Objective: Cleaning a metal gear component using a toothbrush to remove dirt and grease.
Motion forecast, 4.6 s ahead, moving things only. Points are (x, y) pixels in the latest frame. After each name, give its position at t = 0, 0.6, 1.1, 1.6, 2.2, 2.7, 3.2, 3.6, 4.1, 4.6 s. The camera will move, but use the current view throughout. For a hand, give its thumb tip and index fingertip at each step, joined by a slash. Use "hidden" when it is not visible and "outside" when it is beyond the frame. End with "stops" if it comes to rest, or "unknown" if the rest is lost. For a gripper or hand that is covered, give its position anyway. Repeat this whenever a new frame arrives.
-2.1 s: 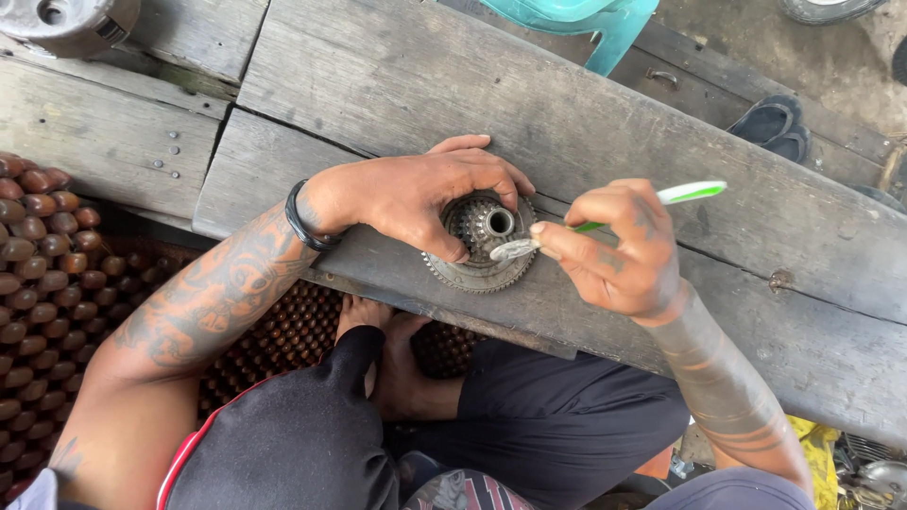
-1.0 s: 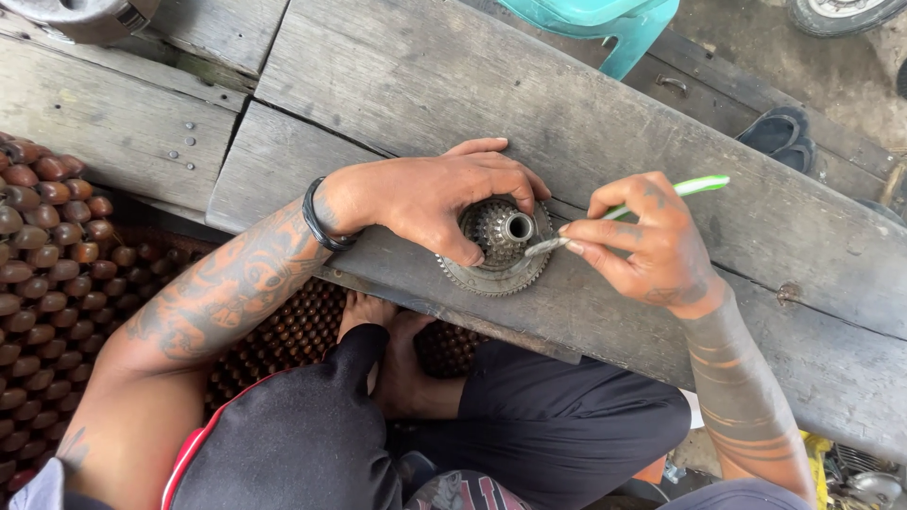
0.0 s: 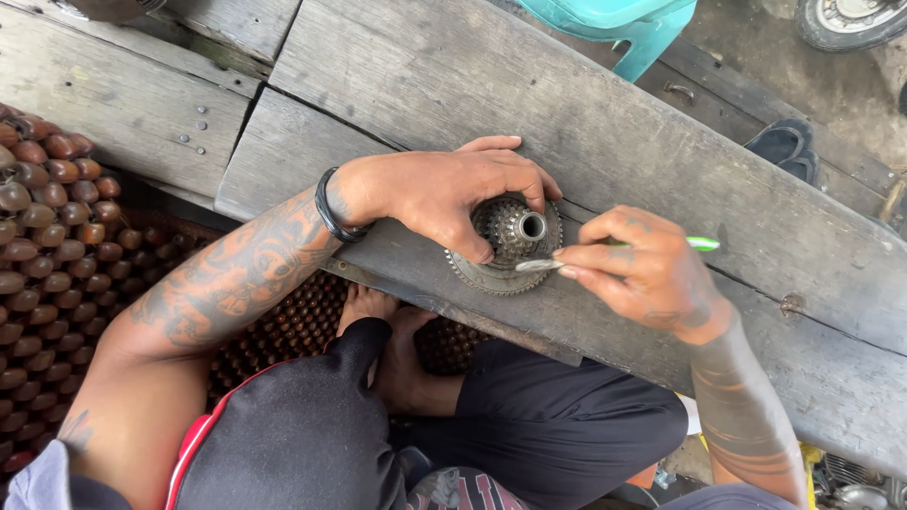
green and white toothbrush: (618, 249) (601, 262) (641, 233) (604, 252) (628, 237) (607, 249) (631, 242) (637, 239) (621, 250) (650, 232)
left hand: (485, 260)/(528, 222) (484, 262)/(528, 221) (484, 259)/(530, 220) (483, 259)/(528, 219) (483, 259)/(530, 223) (486, 262)/(530, 220) (484, 259)/(530, 222) (484, 259)/(530, 220) (483, 260)/(530, 221) (492, 318)/(559, 169)
right hand: (564, 266)/(558, 256) (550, 274)/(539, 264) (595, 248)/(577, 238) (555, 276)/(543, 264) (578, 256)/(565, 247) (563, 273)/(547, 264) (591, 264)/(573, 257) (592, 262)/(576, 252) (576, 268)/(562, 262) (602, 243)/(583, 235)

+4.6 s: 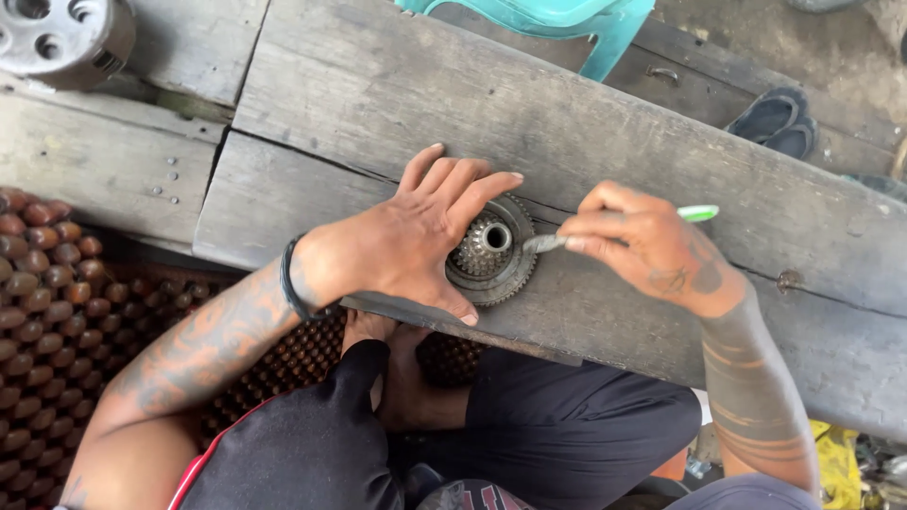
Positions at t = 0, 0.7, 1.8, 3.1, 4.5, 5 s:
green and white toothbrush: (621, 227) (598, 223) (597, 224) (621, 211) (601, 220) (622, 212)
left hand: (476, 331)/(518, 178) (456, 312)/(517, 169) (442, 299)/(518, 207) (465, 316)/(525, 191) stops
right hand: (575, 244)/(557, 237) (559, 261)/(542, 251) (558, 267)/(541, 255) (573, 234)/(581, 230) (555, 248)/(558, 238) (576, 235)/(578, 231)

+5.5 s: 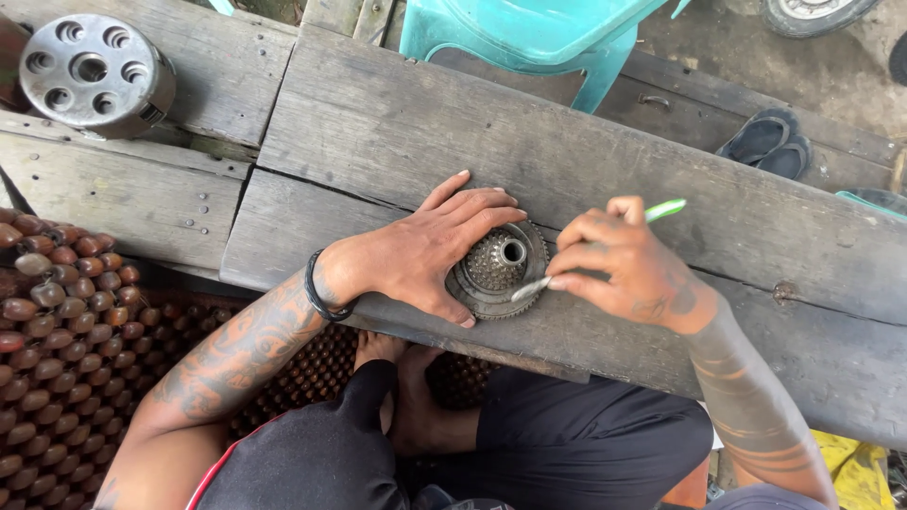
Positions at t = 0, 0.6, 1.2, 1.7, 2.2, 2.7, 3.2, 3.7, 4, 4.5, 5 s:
green and white toothbrush: (598, 246) (636, 222) (599, 255) (620, 240) (603, 254) (591, 257) (623, 227) (608, 240) (617, 230) (612, 239) (615, 240)
left hand: (468, 331)/(523, 217) (468, 332)/(524, 217) (469, 333)/(523, 217) (470, 333)/(524, 217) (446, 322)/(520, 219) (464, 332)/(523, 210) (471, 335)/(524, 205) (455, 322)/(523, 216) (445, 317)/(523, 220) (469, 333)/(518, 208) (462, 330)/(521, 209)
right hand: (550, 284)/(552, 280) (589, 247)/(585, 247) (555, 284)/(553, 278) (577, 259)/(574, 256) (560, 280)/(556, 275) (552, 286)/(557, 282) (585, 249)/(586, 245) (569, 269)/(568, 266) (578, 252)/(577, 249) (573, 261)/(567, 259) (569, 258)/(566, 260)

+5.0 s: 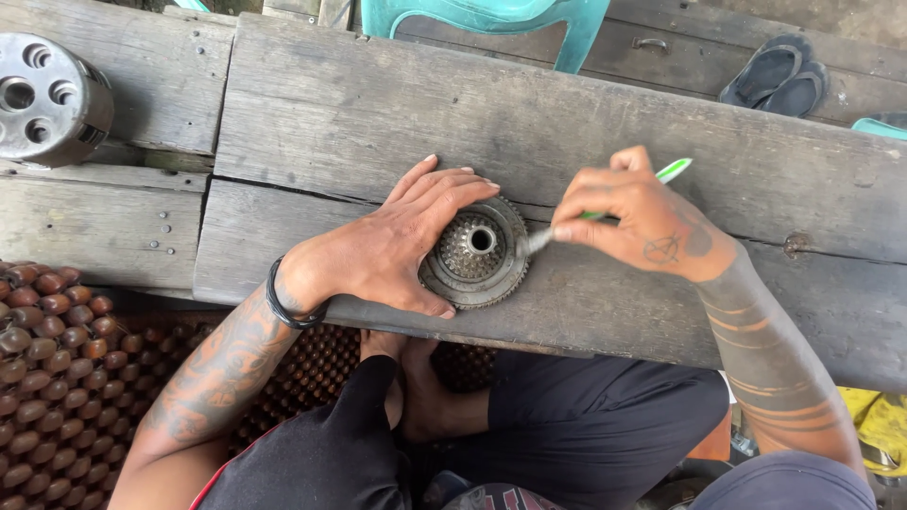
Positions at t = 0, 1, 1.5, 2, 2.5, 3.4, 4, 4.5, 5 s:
green and white toothbrush: (604, 211) (611, 205) (581, 238) (609, 207) (612, 203) (583, 237) (603, 212) (599, 225) (615, 188)
left hand: (449, 324)/(496, 190) (429, 313)/(494, 217) (453, 327)/(491, 197) (460, 331)/(496, 203) (441, 316)/(496, 215) (440, 316)/(493, 223) (454, 321)/(499, 211) (461, 328)/(488, 193) (456, 323)/(493, 198)
right hand: (556, 235)/(555, 237) (558, 231)/(562, 229) (530, 272)/(537, 273) (552, 232)/(555, 233) (551, 234)/(561, 230) (533, 270)/(538, 263) (549, 227)/(552, 227) (547, 246)/(548, 251) (565, 216)/(560, 214)

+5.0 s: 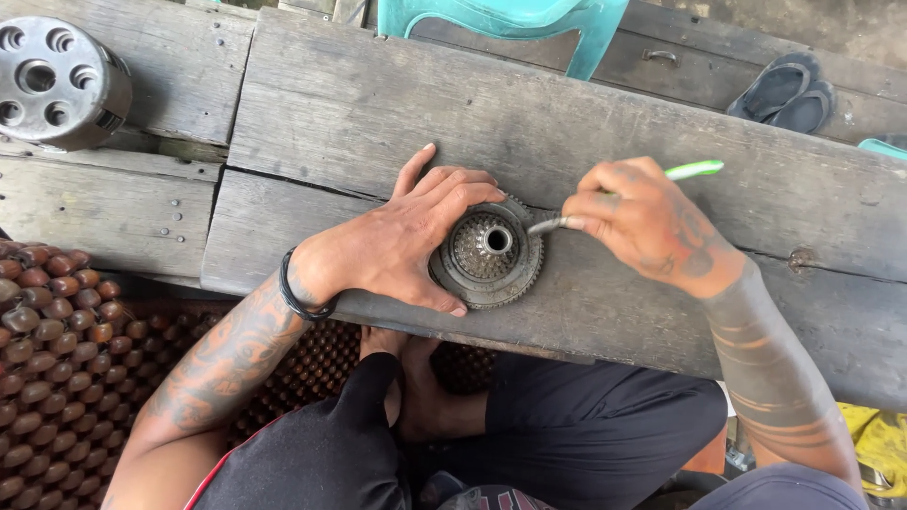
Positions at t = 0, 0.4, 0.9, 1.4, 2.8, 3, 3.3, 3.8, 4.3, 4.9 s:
green and white toothbrush: (624, 195) (621, 207) (616, 213) (597, 233) (588, 235) (603, 222) (599, 224) (613, 230) (581, 262) (596, 244)
left hand: (461, 323)/(502, 200) (460, 320)/(503, 201) (460, 320)/(501, 202) (460, 321)/(502, 206) (458, 321)/(494, 211) (477, 329)/(487, 205) (474, 328)/(499, 201) (474, 327)/(497, 199) (473, 329)/(498, 199) (444, 310)/(498, 193)
right hand: (572, 221)/(567, 219) (565, 235)/(562, 233) (554, 250)/(560, 242) (540, 274)/(538, 265) (526, 269)/(530, 261) (541, 253)/(544, 245) (543, 262)/(546, 250) (542, 262)/(554, 254) (517, 283)/(521, 276) (535, 281)/(542, 262)

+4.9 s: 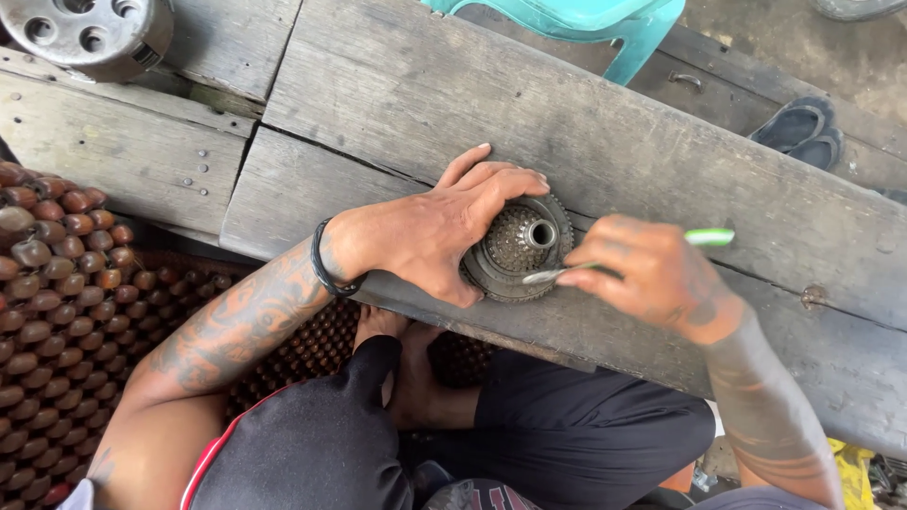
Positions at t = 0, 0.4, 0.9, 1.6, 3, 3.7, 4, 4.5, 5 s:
green and white toothbrush: (629, 254) (633, 259) (643, 237) (623, 258) (676, 227) (639, 236) (624, 255) (656, 235) (678, 225)
left hand: (467, 301)/(542, 190) (475, 310)/(536, 212) (480, 316)/(546, 203) (473, 314)/(544, 207) stops
right hand: (562, 283)/(571, 265) (559, 288)/(572, 276) (566, 268)/(587, 257) (548, 284)/(569, 276) (623, 224)/(624, 232) (582, 254)/(586, 253) (553, 286)/(568, 277) (594, 244)/(602, 249) (611, 229)/(622, 231)

